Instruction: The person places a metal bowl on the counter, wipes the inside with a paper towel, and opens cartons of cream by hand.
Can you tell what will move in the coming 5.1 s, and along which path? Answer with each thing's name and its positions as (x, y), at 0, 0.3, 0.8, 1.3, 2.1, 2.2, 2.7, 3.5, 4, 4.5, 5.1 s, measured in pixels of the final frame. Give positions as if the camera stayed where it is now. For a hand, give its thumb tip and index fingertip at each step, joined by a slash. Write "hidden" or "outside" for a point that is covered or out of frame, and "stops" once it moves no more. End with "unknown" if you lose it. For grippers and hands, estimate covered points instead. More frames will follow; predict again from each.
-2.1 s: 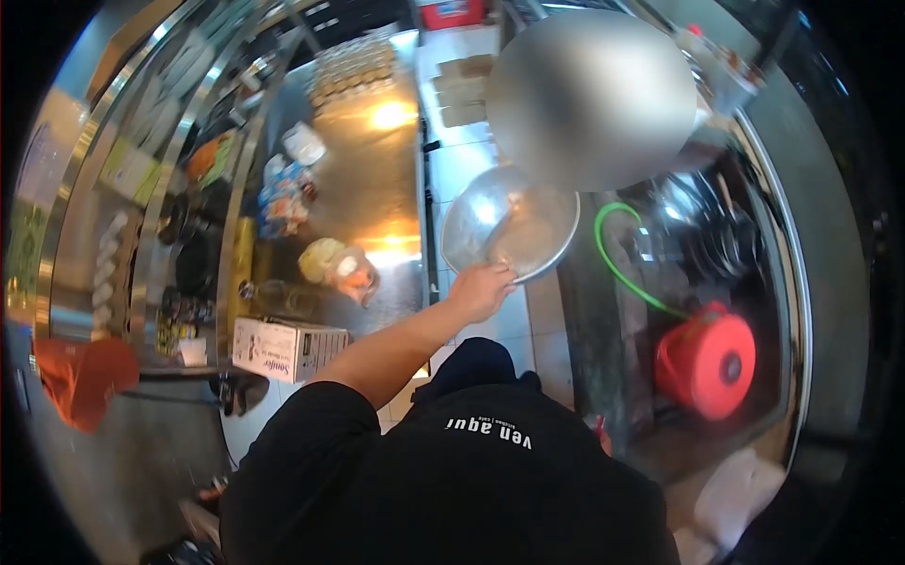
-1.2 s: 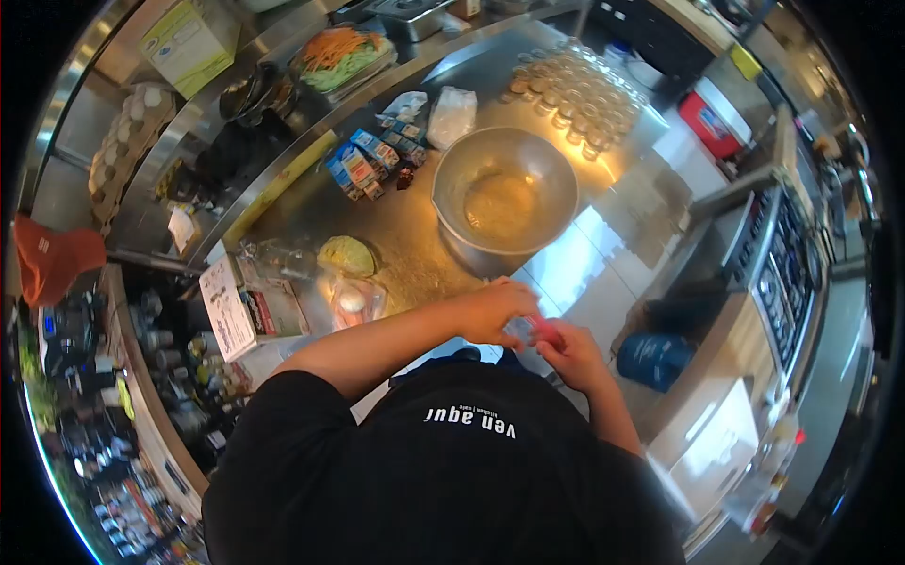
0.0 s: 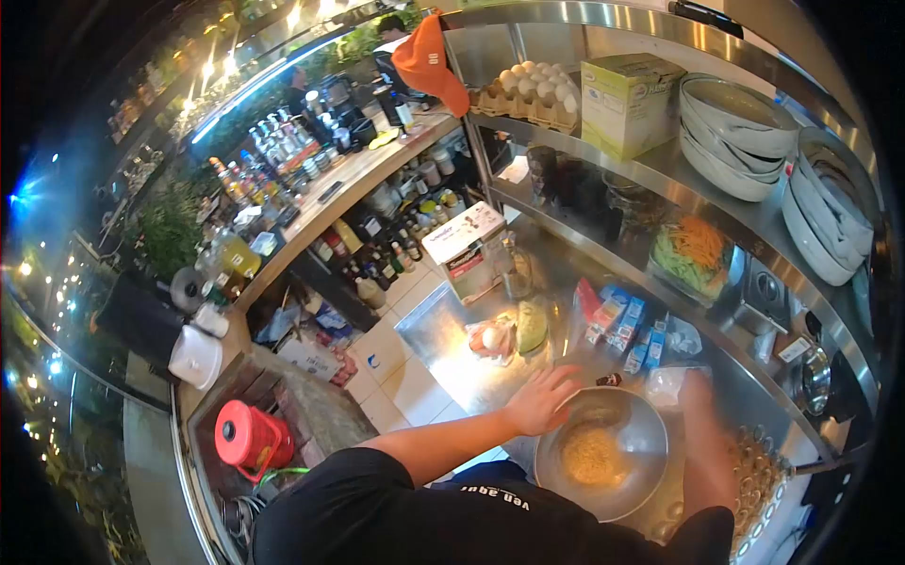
white paper towels: hidden hidden hidden hidden hidden hidden (704, 378) (649, 441) (705, 409) (655, 433) (638, 452)
left hand: (567, 410)/(581, 384) (550, 443)/(559, 421) (550, 450)/(538, 425) (552, 448)/(542, 425) (551, 452)/(543, 427) (552, 451)/(544, 427) (586, 436)/(592, 405) (653, 457)/(652, 442) (590, 431)/(594, 414) (680, 437)/(688, 411) (701, 398)/(713, 393)
right hand: (684, 383)/(687, 379) (676, 390)/(685, 382) (681, 393)/(686, 392) (684, 393)/(692, 369) (685, 391)/(686, 389) (690, 388)/(692, 385) (733, 377)/(734, 376) (669, 454)/(676, 431) (752, 412)/(756, 397) (691, 441)/(701, 421) (690, 417)/(699, 408)

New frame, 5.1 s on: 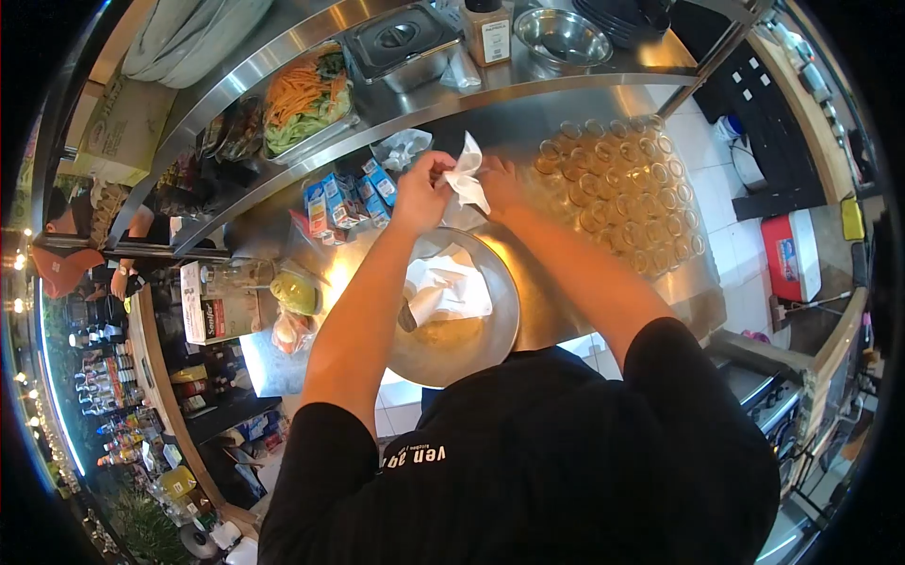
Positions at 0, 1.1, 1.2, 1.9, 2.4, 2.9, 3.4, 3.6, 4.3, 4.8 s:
large metal mixing bowl: (450, 308) (432, 300) (430, 291) (438, 303) (458, 303) (454, 305) (461, 317) (459, 321) (453, 291) (444, 308)
white paper towels: (447, 287) (445, 275) (469, 273) (444, 268) (450, 295) (459, 300) (440, 287) (450, 333) (370, 358) (437, 265)
left hand: (447, 183)/(453, 166) (449, 272)/(448, 264) (475, 279)/(474, 272) (464, 280)/(452, 271) (444, 301)/(453, 288) (461, 300)/(454, 288) (454, 303)/(451, 295) (451, 355)/(453, 344) (371, 362)/(373, 337) (438, 280)/(438, 267)
right hand: (474, 197)/(475, 180) (492, 274)/(476, 236) (500, 270)/(486, 230) (508, 291)/(490, 242) (522, 277)/(502, 230) (518, 279)/(496, 238) (527, 286)/(498, 243) (526, 291)/(493, 249) (525, 273)/(500, 228) (514, 316)/(509, 263)

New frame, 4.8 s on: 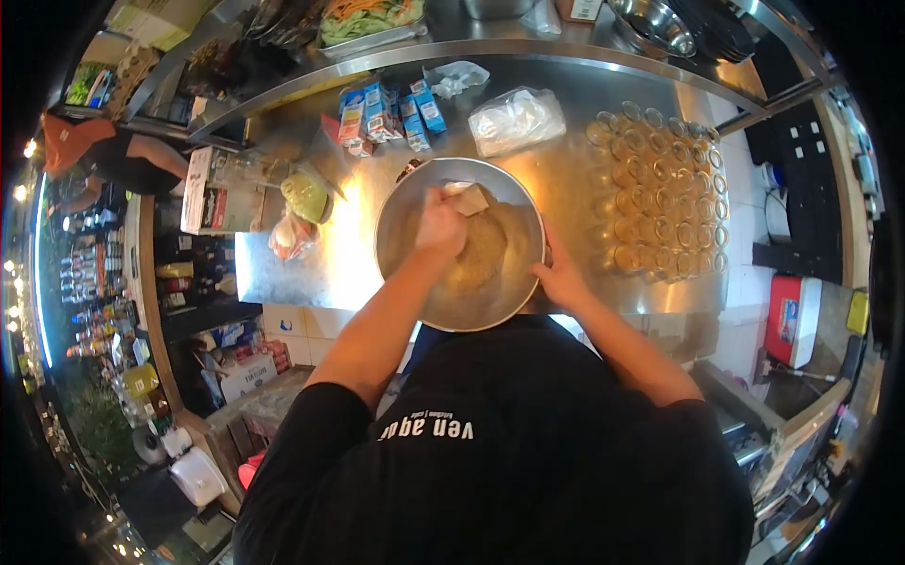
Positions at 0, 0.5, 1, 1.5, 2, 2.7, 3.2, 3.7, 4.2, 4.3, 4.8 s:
white paper towels: (464, 199) (469, 210) (444, 76) (450, 72) stops
blue and orange Angel creamer carton: (351, 116) (351, 116) (351, 116) (351, 116) (351, 116) (331, 107) (442, 153) (514, 244) (451, 266) (431, 269) (394, 288)
left hand: (461, 215)/(464, 202) (433, 215)/(435, 210) (453, 97)/(455, 75) (349, 116)/(339, 95) (327, 146)/(299, 121) (339, 124)/(329, 122) (465, 165)/(446, 133) (535, 271)/(493, 242) (466, 294)/(431, 250) (448, 296)/(416, 249) (369, 281)/(380, 264)
right hand: (533, 270)/(541, 215) (552, 260)/(558, 215) (538, 286)/(567, 250) (527, 295)/(561, 257) (519, 299)/(548, 256) (544, 297)/(567, 258) (560, 242)/(562, 194) (550, 240)/(549, 215) (489, 260)/(475, 237) (468, 267)/(454, 246) (409, 308)/(399, 269)

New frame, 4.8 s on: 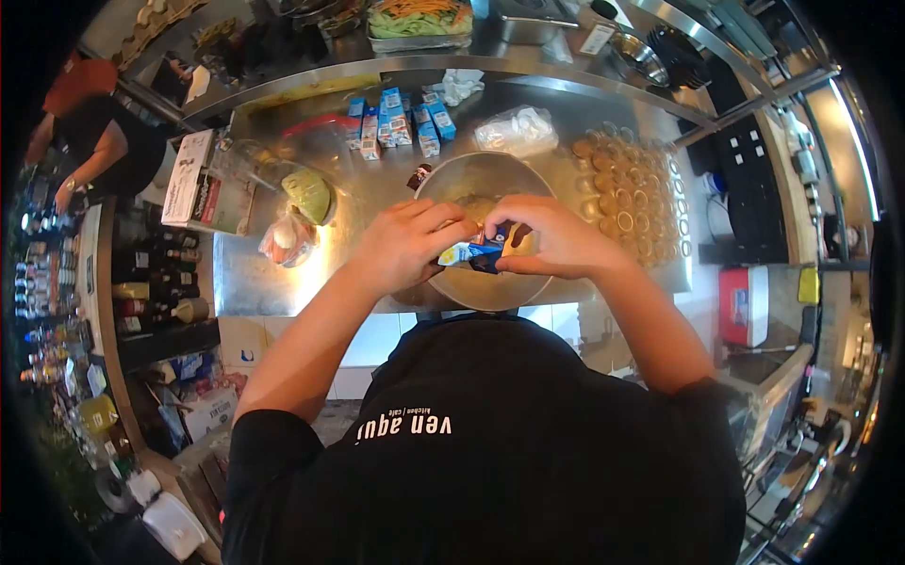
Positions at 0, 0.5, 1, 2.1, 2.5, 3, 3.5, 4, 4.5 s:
blue and orange Angel creamer carton: (484, 250) (470, 279) (467, 236) (523, 193) (484, 188) (487, 182) (521, 176) (549, 192) (588, 202)
left hand: (436, 254)/(469, 227) (430, 274)/(468, 256) (454, 249)/(458, 215) (503, 190)/(493, 185) (461, 182)/(477, 175) (479, 180)/(463, 150) (519, 193)/(507, 171) (544, 232)/(523, 205) (577, 235)/(562, 223)
right hand: (503, 265)/(494, 229) (494, 300)/(501, 271) (496, 236)/(500, 209) (541, 214)/(530, 199) (514, 222)/(511, 214) (506, 206)/(500, 193) (526, 214)/(516, 212) (545, 228)/(540, 236) (585, 231)/(589, 230)

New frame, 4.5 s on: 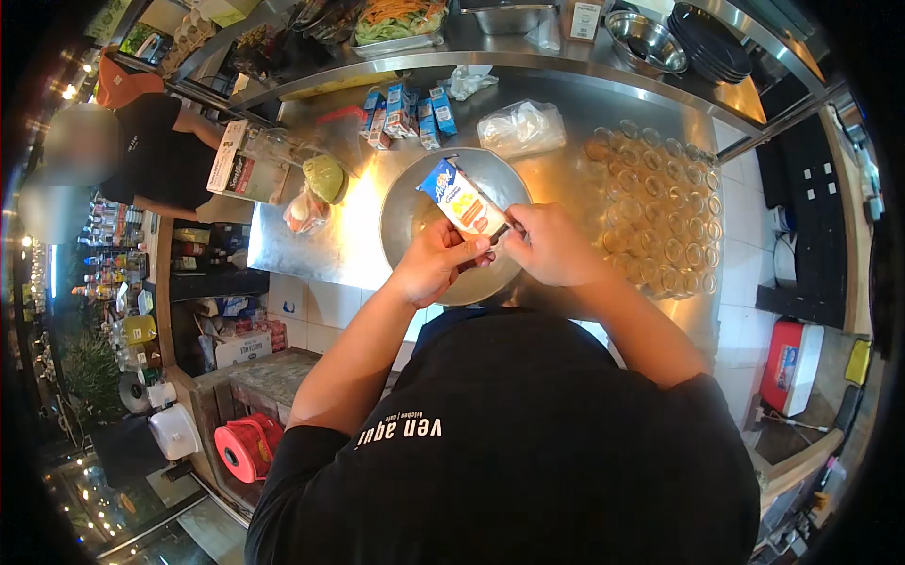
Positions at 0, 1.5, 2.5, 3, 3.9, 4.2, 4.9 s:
blue and orange Angel creamer carton: (464, 202) (426, 173) (410, 226) (421, 196) (359, 199) stops
light blue Nestle cream carton: hidden (392, 111) (392, 111) (392, 111) (392, 111) (392, 111) (360, 136)
left hand: (485, 239)/(488, 224) (410, 218)/(424, 227) (403, 186)/(411, 193) (402, 168)/(413, 175) (346, 188)/(350, 198) (356, 173)/(351, 174) (361, 144)/(375, 142)
right hand: (503, 236)/(516, 235) (432, 212)/(442, 220) (423, 190)/(426, 189) (414, 223)/(427, 209) (381, 223)/(395, 215) (431, 246)/(442, 224) (433, 224)/(437, 201)

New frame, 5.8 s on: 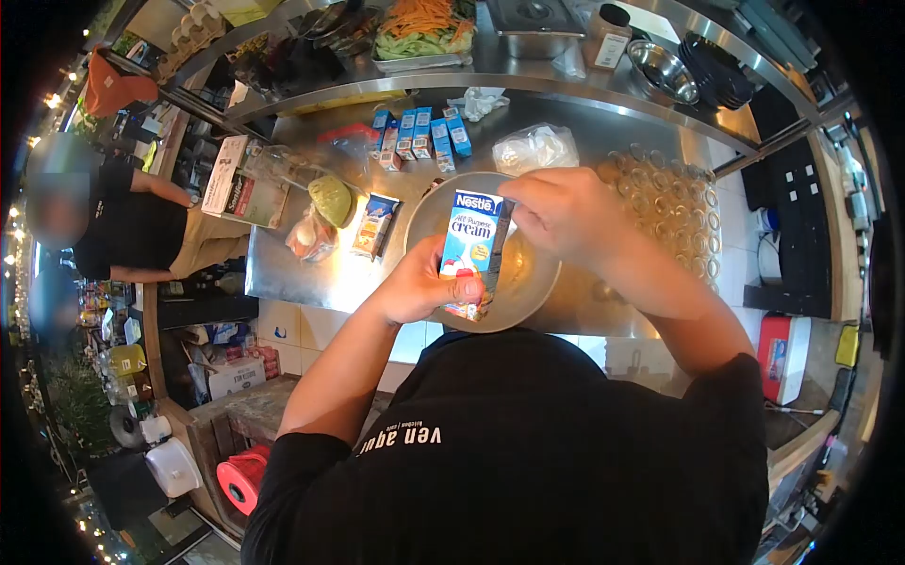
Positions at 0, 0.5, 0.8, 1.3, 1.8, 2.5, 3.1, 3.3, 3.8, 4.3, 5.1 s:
large metal mixing bowl: (484, 253) (484, 253) (490, 253) (500, 215) stops
light blue Nestle cream carton: (471, 249) (360, 259) (376, 265) (381, 236) (353, 236) (354, 255) (346, 210) (353, 210) (360, 206) (354, 212) (370, 218)
left hand: (478, 289)/(486, 258) (369, 269)/(373, 251) (378, 264)/(386, 254) (374, 242)/(390, 218) (361, 265)/(348, 222) (342, 250)/(369, 231) (338, 209)/(346, 185) (343, 213)/(343, 186) (342, 197)/(370, 188) (351, 216)/(356, 204) (380, 255)/(391, 243)
right hand: (515, 216)/(510, 193) (436, 247)/(425, 219) (538, 290)/(544, 263) (534, 239)/(544, 210) (370, 234)/(369, 211) (376, 214)/(374, 202) (378, 243)/(381, 220) (397, 235)/(395, 217) (394, 236)/(400, 222) (395, 232)/(401, 215) (393, 246)/(403, 247)

